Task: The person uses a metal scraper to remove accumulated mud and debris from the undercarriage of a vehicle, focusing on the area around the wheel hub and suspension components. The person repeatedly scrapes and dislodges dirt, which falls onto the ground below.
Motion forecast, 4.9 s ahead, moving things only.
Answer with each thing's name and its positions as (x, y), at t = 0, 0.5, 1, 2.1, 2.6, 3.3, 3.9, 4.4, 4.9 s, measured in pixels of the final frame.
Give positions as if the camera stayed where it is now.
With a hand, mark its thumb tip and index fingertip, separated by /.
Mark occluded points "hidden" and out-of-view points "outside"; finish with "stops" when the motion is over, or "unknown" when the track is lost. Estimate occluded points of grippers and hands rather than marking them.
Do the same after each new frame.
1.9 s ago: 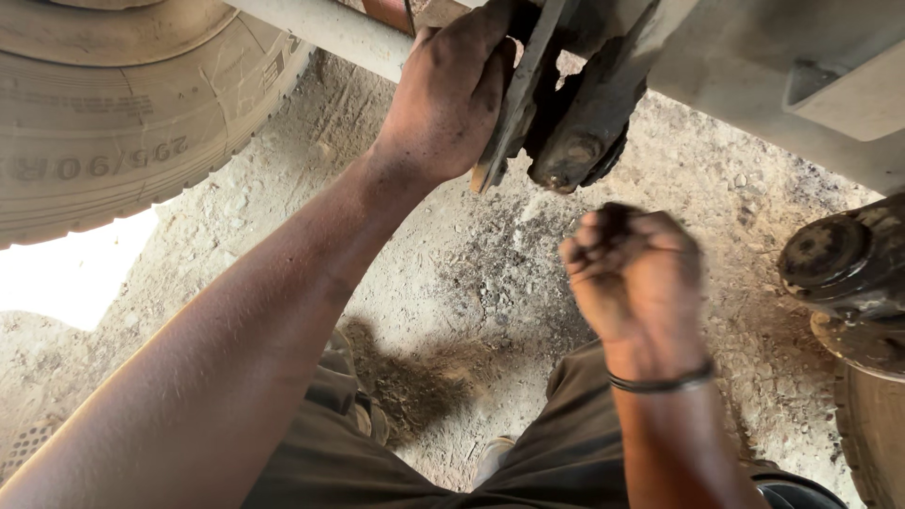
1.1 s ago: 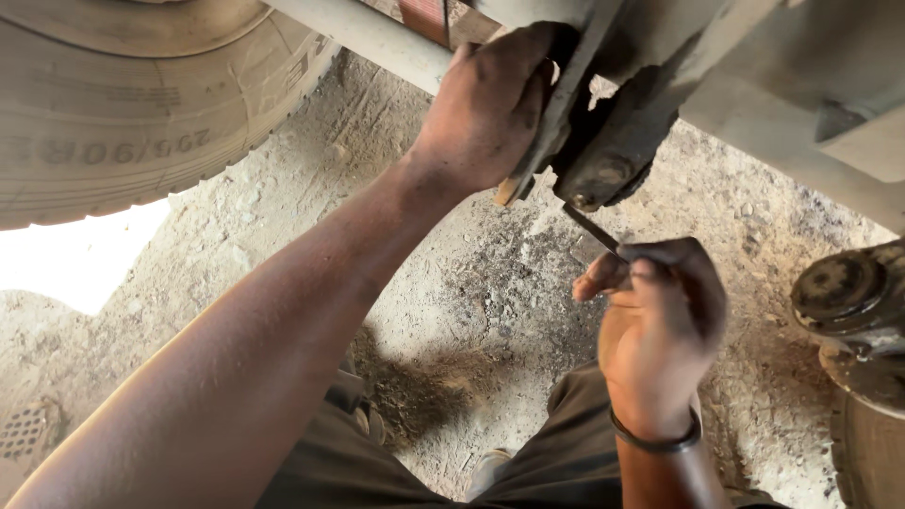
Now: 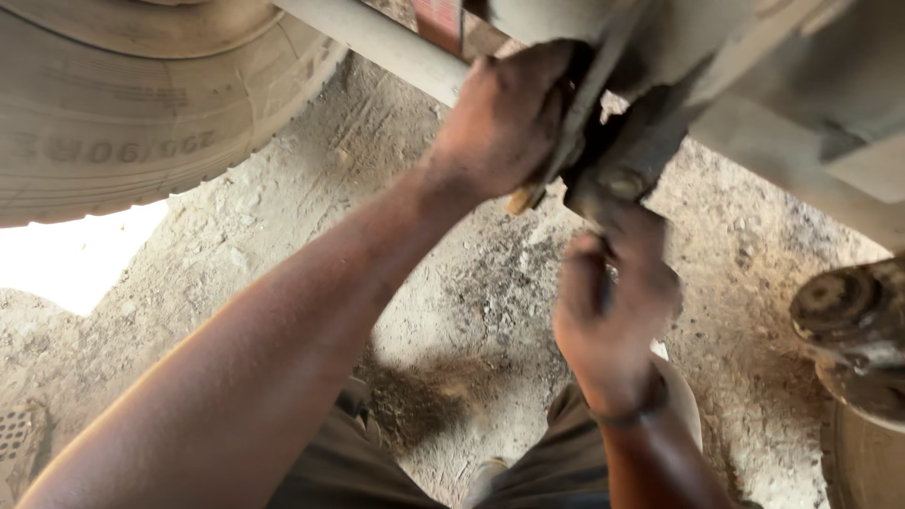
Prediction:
thin metal scraper: (600, 226) (661, 111) (635, 95) (641, 94) (591, 117) (610, 91) (631, 117) hidden hidden
left hand: (570, 72)/(587, 76) (573, 62)/(572, 82) (564, 65)/(573, 54) (569, 53)/(565, 62) (568, 51)/(563, 62) (572, 44)/(565, 64) (572, 40)/(561, 76) (575, 43)/(557, 68) (567, 38)/(559, 60)
right hand: (599, 231)/(600, 221) (674, 106)/(676, 97) (644, 43)/(650, 48) (640, 114)/(656, 111) (591, 130)/(608, 133) (628, 89)/(659, 94) (618, 119)/(634, 125) (632, 115)/(630, 99) (608, 143)/(648, 157)

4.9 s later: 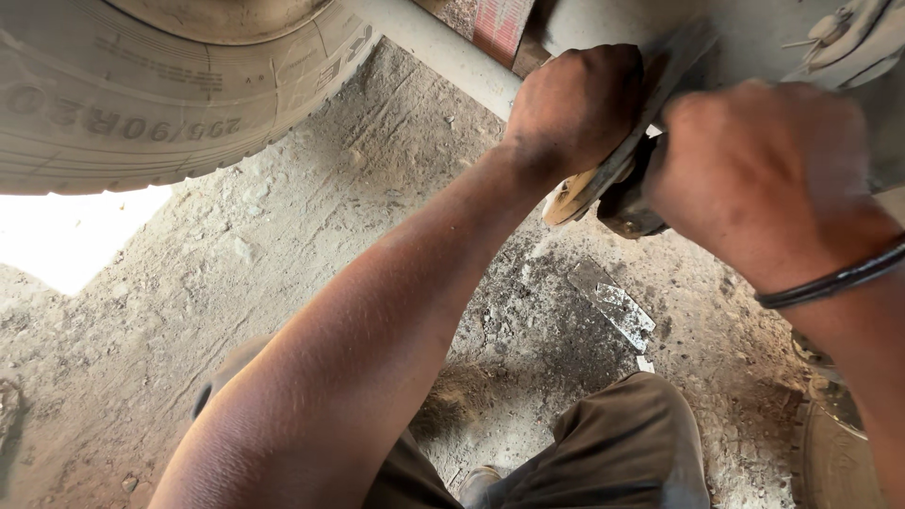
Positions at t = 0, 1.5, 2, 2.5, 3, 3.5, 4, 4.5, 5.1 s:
thin metal scraper: hidden (712, 133) (714, 131) (715, 128) (703, 141) (704, 164) (729, 144) stops
left hand: (649, 65)/(628, 84) (630, 71)/(622, 84) (642, 68)/(627, 88) (644, 77)/(621, 88) (636, 75)/(623, 80) stops
right hand: (681, 165)/(718, 181) (727, 121)/(745, 129) (714, 114)/(725, 124) (709, 129)/(726, 142) (767, 165)/(759, 169) (732, 147)/(743, 182) (760, 146)/(761, 170) (762, 157)/(772, 182) (790, 131)/(770, 163)

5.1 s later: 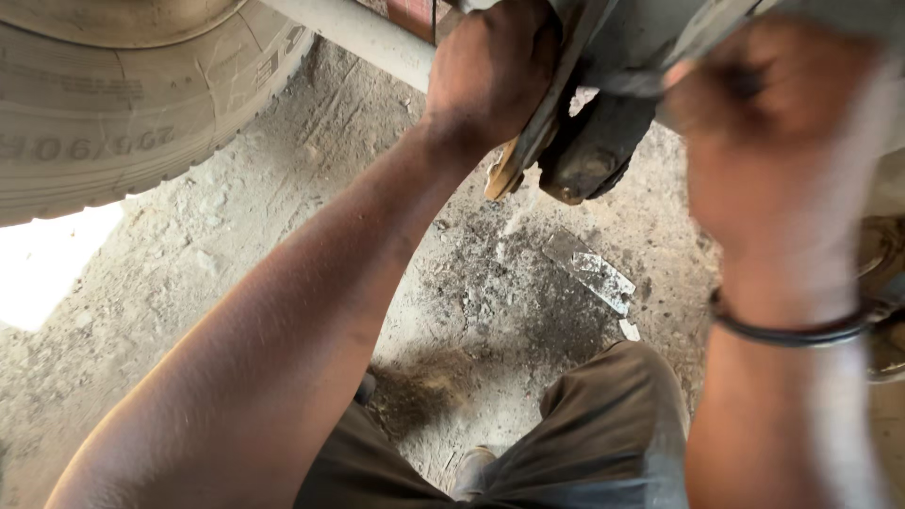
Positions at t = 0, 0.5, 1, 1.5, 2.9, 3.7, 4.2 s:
thin metal scraper: (639, 82) (644, 73) (634, 80) (606, 92) (605, 137) (520, 224) (512, 212)
right hand: (694, 61)/(681, 97) (678, 75)/(683, 111) (666, 76)/(693, 131) (660, 83)/(668, 121) (653, 145)/(664, 191) (505, 262)/(492, 266) (498, 252)/(485, 256)

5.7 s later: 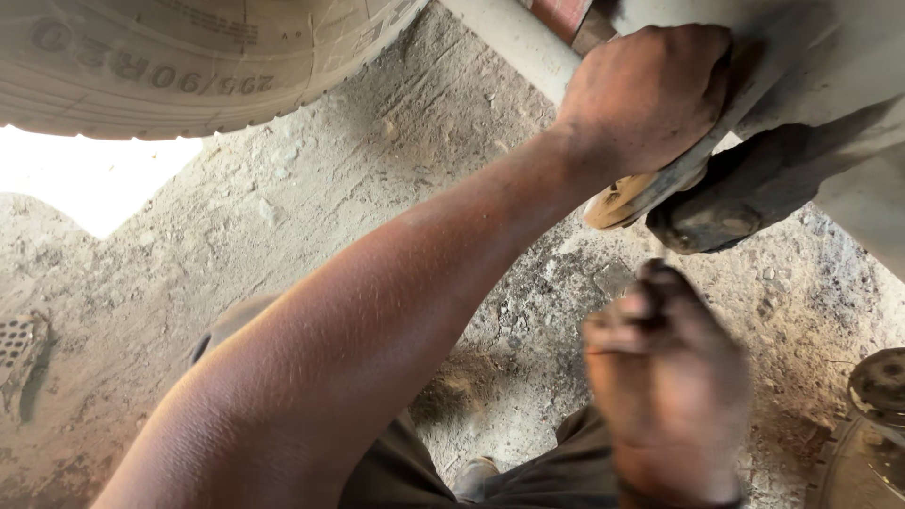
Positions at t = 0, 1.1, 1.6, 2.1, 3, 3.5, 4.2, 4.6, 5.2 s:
thin metal scraper: (655, 257) (580, 275) (717, 360) (822, 215) (764, 233) (815, 241) (685, 283) (699, 267) (690, 263)
left hand: (718, 64)/(703, 76) (691, 70)/(684, 62) (715, 79)/(703, 98) (731, 26)/(699, 71) (715, 51)/(692, 83) (712, 56)/(689, 84) (709, 54)/(692, 82) (715, 50)/(693, 88) (715, 60)/(699, 84)
right hand: (676, 289)/(648, 273) (576, 313)/(574, 285) (662, 355)/(661, 327) (780, 254)/(791, 246) (739, 227)/(756, 239) (787, 216)/(798, 229) (683, 273)/(691, 275) (695, 248)/(707, 265) (702, 259)/(698, 291)

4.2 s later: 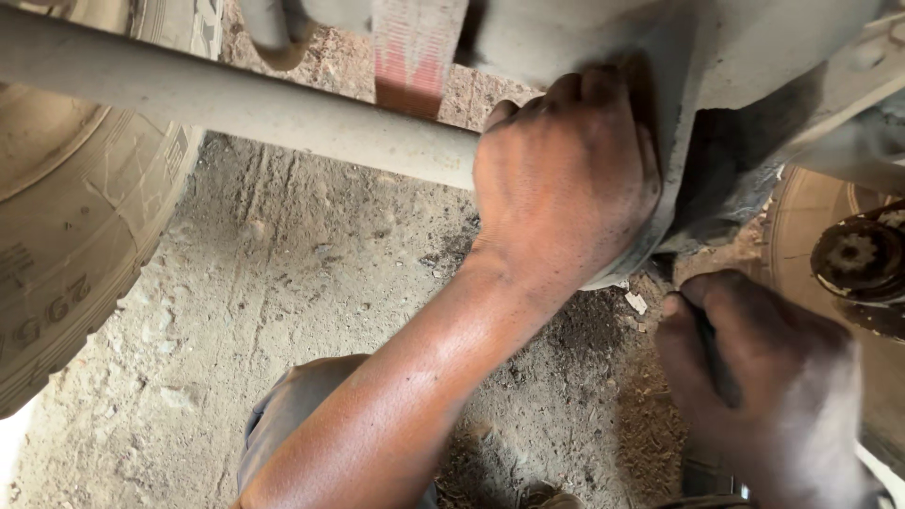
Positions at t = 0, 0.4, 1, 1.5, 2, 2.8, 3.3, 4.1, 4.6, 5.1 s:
thin metal scraper: (696, 318) (699, 295) (680, 284) (675, 295) (653, 323) (698, 317) (640, 323) (669, 257) (724, 250) (645, 270)
left hand: (615, 93)/(602, 118) (618, 85)/(603, 119) (621, 92)/(604, 110) (612, 95)/(600, 97) (607, 92)/(602, 90) (613, 97)/(598, 118) (598, 102)/(602, 118) (603, 106)/(606, 117) (596, 100)/(602, 123) (596, 106)/(599, 124)
right hand: (690, 310)/(695, 305) (684, 277)/(704, 288) (693, 280)/(702, 308) (669, 300)/(678, 330) (650, 311)/(656, 338) (668, 282)/(667, 316) (640, 295)/(631, 325) (691, 294)/(637, 305) (744, 297)/(691, 286) (653, 305)/(645, 336)

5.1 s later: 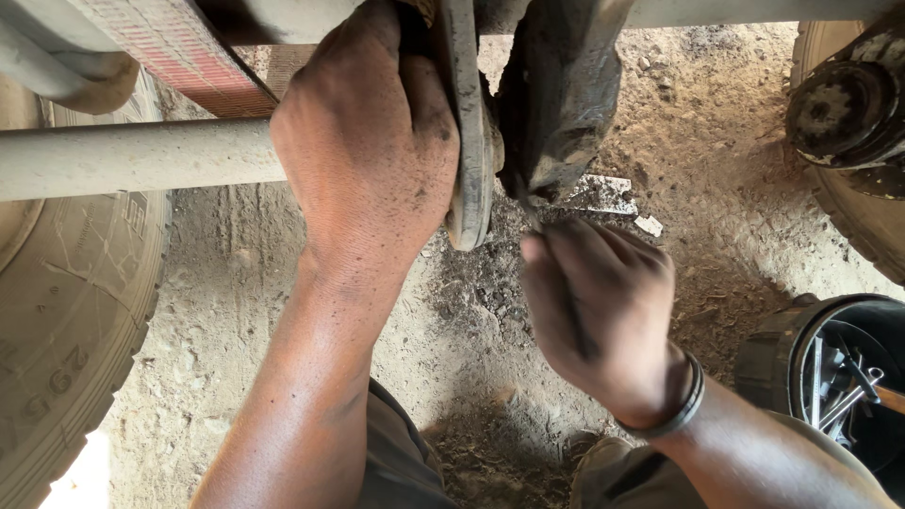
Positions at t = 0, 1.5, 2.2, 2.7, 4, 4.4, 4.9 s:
thin metal scraper: (530, 212) (540, 333) (571, 243) (554, 205) (526, 252) (559, 251) (538, 240)
left hand: (389, 46)/(411, 64) (393, 59)/(415, 65) (398, 54)/(413, 60) (398, 51)/(416, 69) (391, 51)/(417, 74) (381, 53)/(426, 88) (385, 68)/(427, 75)
right hand: (543, 251)/(553, 286) (519, 266)/(540, 310) (563, 243)/(573, 228) (570, 203)/(568, 208) (510, 234)/(516, 237) (555, 245)/(546, 239) (576, 273)/(556, 249)

